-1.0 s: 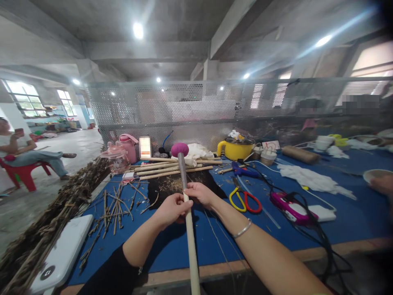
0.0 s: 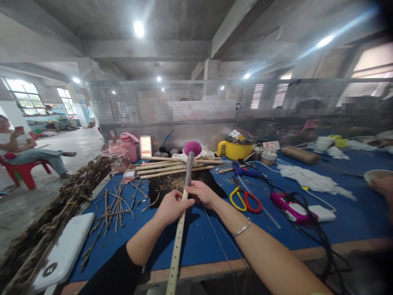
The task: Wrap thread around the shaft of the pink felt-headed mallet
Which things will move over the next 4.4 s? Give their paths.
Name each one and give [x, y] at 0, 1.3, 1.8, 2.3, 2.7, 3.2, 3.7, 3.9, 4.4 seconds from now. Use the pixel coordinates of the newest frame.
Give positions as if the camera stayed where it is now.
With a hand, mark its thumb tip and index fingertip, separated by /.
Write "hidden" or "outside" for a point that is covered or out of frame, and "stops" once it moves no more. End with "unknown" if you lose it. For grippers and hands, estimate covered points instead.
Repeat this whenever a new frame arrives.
left hand: [193, 202]/[185, 201] [194, 196]/[191, 201] [196, 204]/[186, 204] [194, 199]/[190, 204] [195, 201]/[186, 203] [196, 204]/[188, 204] [196, 205]/[196, 204] [193, 201]/[187, 201] [194, 198]/[193, 202]

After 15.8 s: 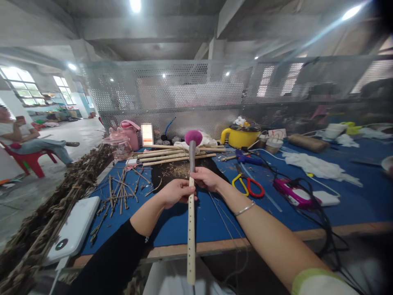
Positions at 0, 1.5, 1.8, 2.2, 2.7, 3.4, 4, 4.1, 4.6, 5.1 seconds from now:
left hand: [199, 189]/[197, 190] [196, 178]/[190, 185] [197, 181]/[195, 187] [198, 183]/[192, 187] [195, 180]/[194, 185] [196, 177]/[196, 183] [197, 176]/[196, 183] [198, 178]/[196, 185] [198, 180]/[197, 183] [197, 180]/[192, 182]

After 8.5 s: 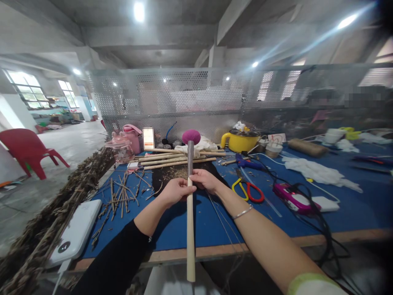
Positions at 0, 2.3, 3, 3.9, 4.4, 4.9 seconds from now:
pink felt-headed mallet: [190, 184] [168, 186] [165, 178] [165, 175] [169, 177] [169, 179]
thin gray thread: [211, 202] [214, 195] [199, 159] [184, 198] [185, 202] [196, 148]
left hand: [197, 187]/[192, 189] [178, 171]/[174, 176] [171, 169]/[169, 173] [171, 169]/[170, 173] [176, 169]/[174, 175] [176, 171]/[173, 177]
right hand: [189, 177]/[191, 178] [201, 179]/[202, 176] [182, 136]/[182, 138] [176, 136]/[179, 135] [174, 146]/[178, 141] [182, 120]/[181, 125]

